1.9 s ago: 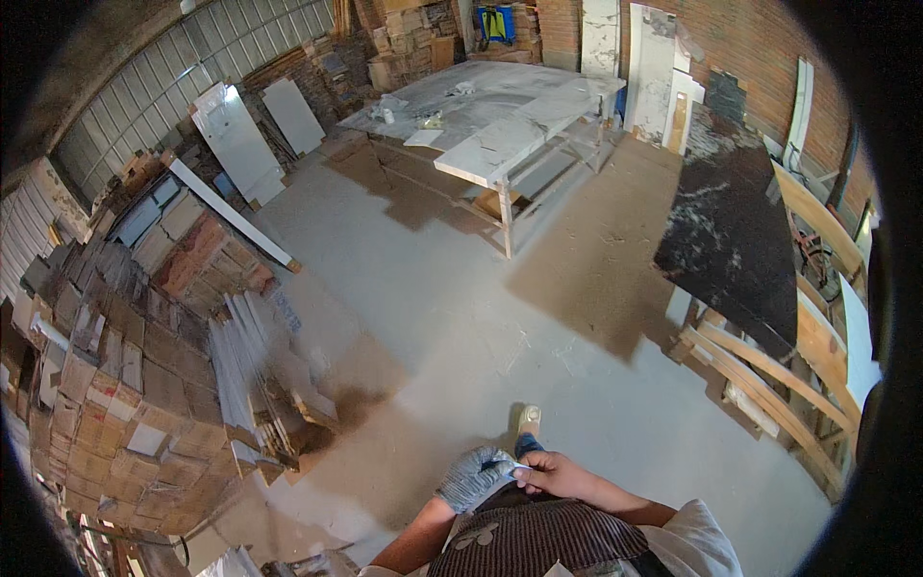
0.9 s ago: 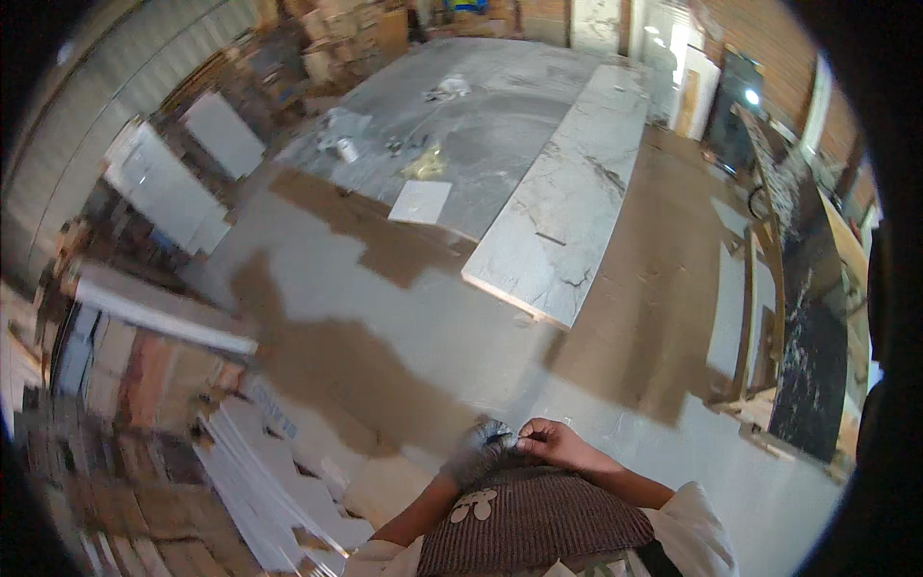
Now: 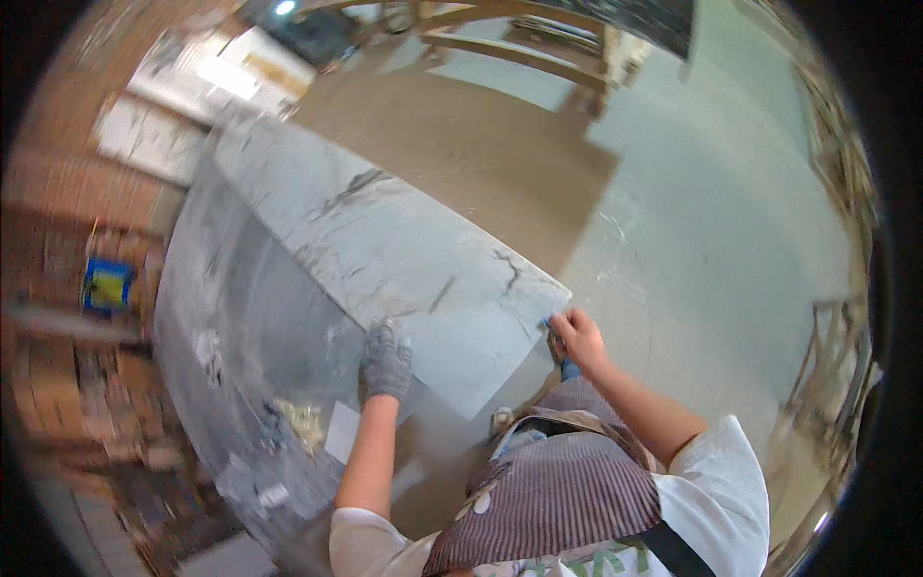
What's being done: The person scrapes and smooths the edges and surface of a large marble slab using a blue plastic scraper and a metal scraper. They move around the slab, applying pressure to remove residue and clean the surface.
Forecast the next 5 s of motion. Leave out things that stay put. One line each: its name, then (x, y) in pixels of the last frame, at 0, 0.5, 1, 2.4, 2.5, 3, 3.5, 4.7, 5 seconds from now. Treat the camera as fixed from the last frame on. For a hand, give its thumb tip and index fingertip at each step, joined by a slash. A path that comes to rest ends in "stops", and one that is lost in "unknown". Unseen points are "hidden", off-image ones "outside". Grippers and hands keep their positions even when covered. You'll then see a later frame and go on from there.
blue sandpaper strip: (548, 322) (503, 351) (483, 399) (520, 323) (499, 343) (457, 423) (490, 354) (509, 329) (571, 290)
left hand: (400, 340)/(387, 324) (396, 286)/(380, 259) (390, 275)/(377, 252) (392, 275)/(380, 253) (391, 275)/(378, 253) (390, 278)/(377, 256) (389, 282)/(377, 261) (383, 295)/(372, 271) (381, 302)/(366, 279)
right hand: (552, 316)/(558, 330) (503, 349)/(508, 362) (489, 400)/(492, 404) (524, 326)/(525, 339) (498, 347)/(501, 358) (457, 424)/(465, 422) (494, 354)/(505, 362) (509, 329)/(520, 338) (581, 286)/(568, 299)

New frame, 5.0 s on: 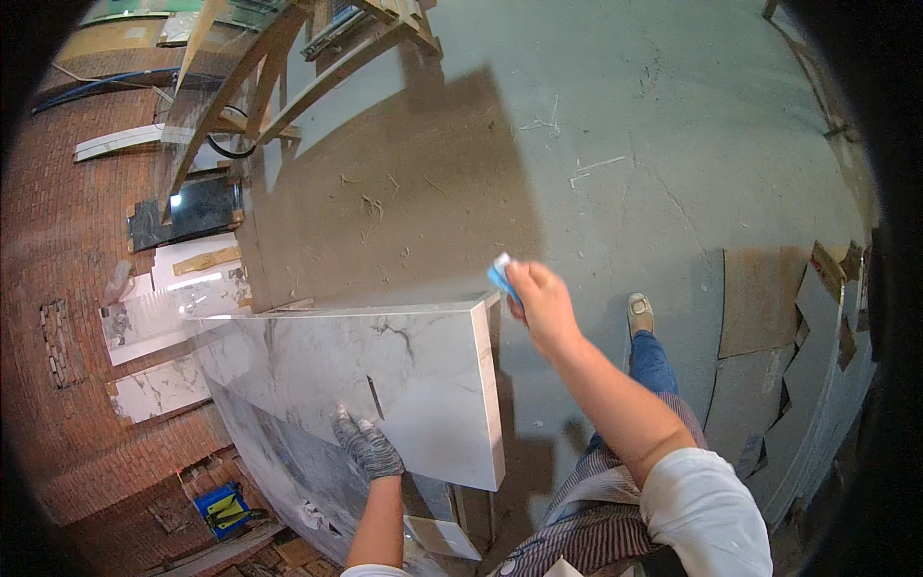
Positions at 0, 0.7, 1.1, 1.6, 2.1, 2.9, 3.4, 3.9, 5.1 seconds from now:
blue sandpaper strip: (502, 277) (517, 317) (515, 373) (532, 366) (495, 333) (460, 346) (471, 332) (483, 345) (553, 301)
left hand: (364, 421)/(341, 408) (363, 430)/(342, 418) (491, 397)/(489, 390) (495, 380)/(486, 378) (468, 296)/(453, 305) (436, 308)/(427, 310) (438, 306)/(435, 300) (453, 315)/(456, 305) (478, 346)/(466, 323)
right hand: (507, 263)/(509, 287) (521, 305)/(519, 310) (525, 377)/(525, 364) (560, 365)/(551, 354) (520, 346)/(521, 359) (484, 361)/(492, 375) (497, 344)/(504, 359) (494, 370)/(503, 380) (564, 313)/(568, 328)

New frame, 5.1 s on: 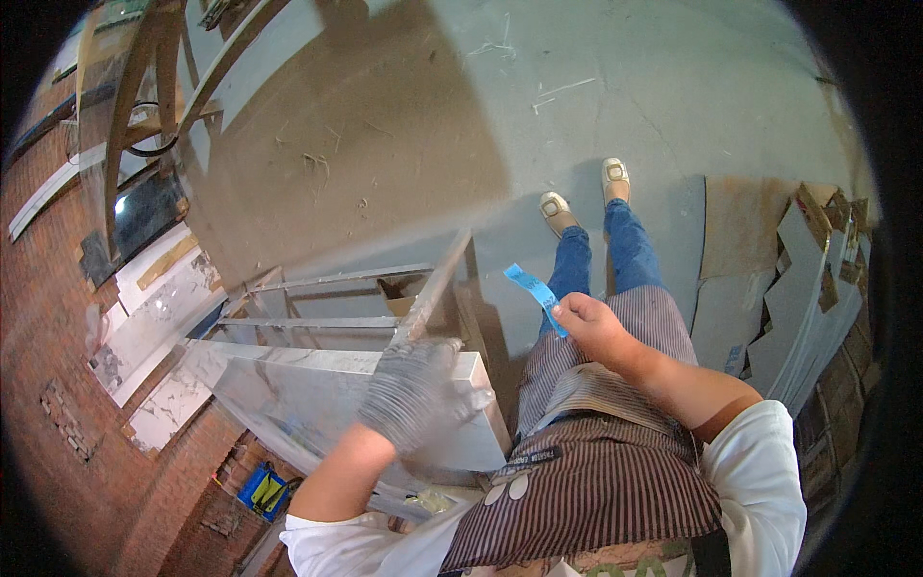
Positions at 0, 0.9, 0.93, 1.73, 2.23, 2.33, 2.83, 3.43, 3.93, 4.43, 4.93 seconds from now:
blue sandpaper strip: (538, 294) (451, 310) (447, 314) (455, 317) (463, 314) (450, 315) (506, 322) (510, 329) (511, 341) stops
left hand: (472, 386)/(455, 354) (290, 378)/(284, 371) (299, 384)/(291, 379) (327, 403)/(314, 399) stops
right hand: (551, 310)/(556, 322) (458, 344)/(463, 349) (455, 348)/(461, 352) (456, 355)/(472, 351) (462, 352)/(480, 353) (460, 355)/(477, 355) (486, 351)/(486, 349) (475, 366)/(482, 364) (476, 379)/(481, 373) stops

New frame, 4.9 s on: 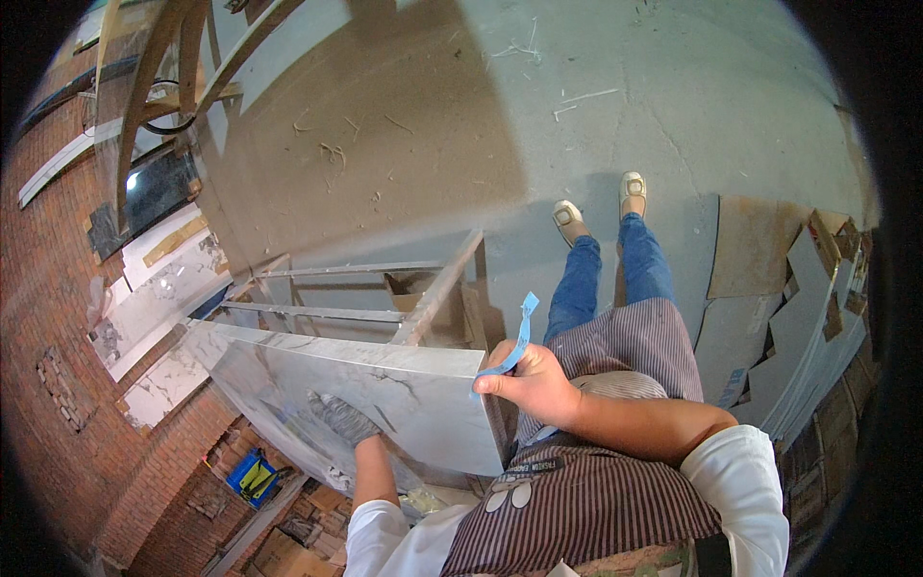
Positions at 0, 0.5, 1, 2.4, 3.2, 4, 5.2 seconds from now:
blue sandpaper strip: (519, 346) (519, 335) (469, 321) (511, 358) (506, 361) (484, 279) (444, 346)
left hand: (326, 394)/(313, 389) (328, 395)/(317, 390) (335, 392)/(321, 388) (506, 391)/(515, 403) (496, 395)/(499, 404) (641, 403)/(639, 396) (361, 379)/(329, 382)
right hand: (477, 381)/(487, 378) (476, 363)/(489, 364) (474, 376)/(484, 351) (493, 334)/(500, 325) (502, 335)/(504, 324) (479, 280)/(489, 284) (438, 357)/(456, 336)

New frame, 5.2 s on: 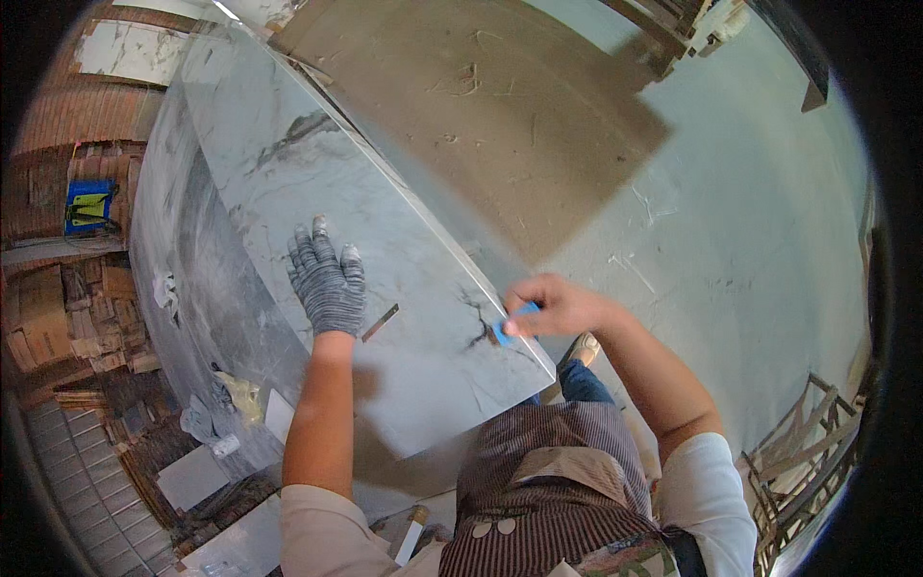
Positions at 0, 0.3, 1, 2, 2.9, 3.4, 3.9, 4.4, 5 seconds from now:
blue sandpaper strip: (509, 323) (471, 268) (481, 285) (377, 160) (397, 194) (395, 179) (377, 148) (314, 99) (264, 55)
left hand: (348, 250)/(317, 219) (344, 230)/(312, 200) (324, 175)/(293, 153) (323, 161)/(292, 142) (316, 160)/(287, 146) (295, 144)/(269, 136) (274, 109)/(253, 106) (256, 96)/(237, 92) (239, 87)/(225, 85)
right hand: (504, 327)/(518, 325) (467, 280)/(487, 279) (469, 287)/(489, 282) (377, 172)/(400, 168) (395, 189)/(419, 189) (393, 180)/(405, 174) (364, 150)/(379, 143) (305, 97)/(321, 98) (264, 54)/(275, 57)

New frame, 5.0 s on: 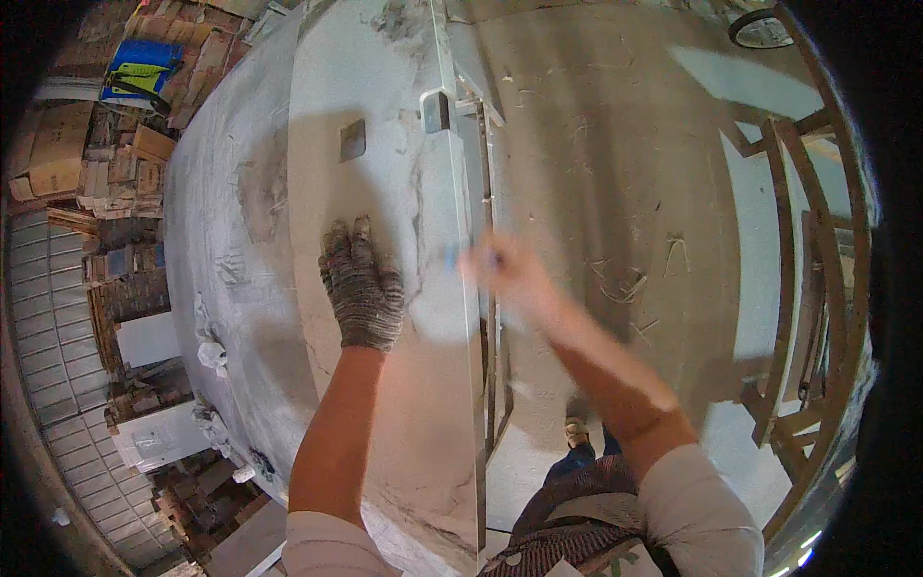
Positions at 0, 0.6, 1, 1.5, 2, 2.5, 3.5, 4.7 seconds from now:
blue sandpaper strip: (456, 257) (456, 289) (449, 161) (454, 161) (460, 206) (448, 149) (574, 229) (407, 83)
left hand: (388, 258)/(363, 220) (387, 265)/(359, 226) (390, 262)/(363, 223) (379, 236)/(355, 204) (378, 218)/(349, 187) (381, 209)/(354, 175) (497, 143)/(434, 115) (508, 486)/(506, 463)
right hand: (458, 273)/(472, 275) (455, 281)/(471, 285) (453, 183)/(470, 202) (459, 177)/(473, 195) (458, 195)/(480, 214) (454, 160)/(475, 180) (578, 236)/(582, 241) (414, 85)/(413, 78)

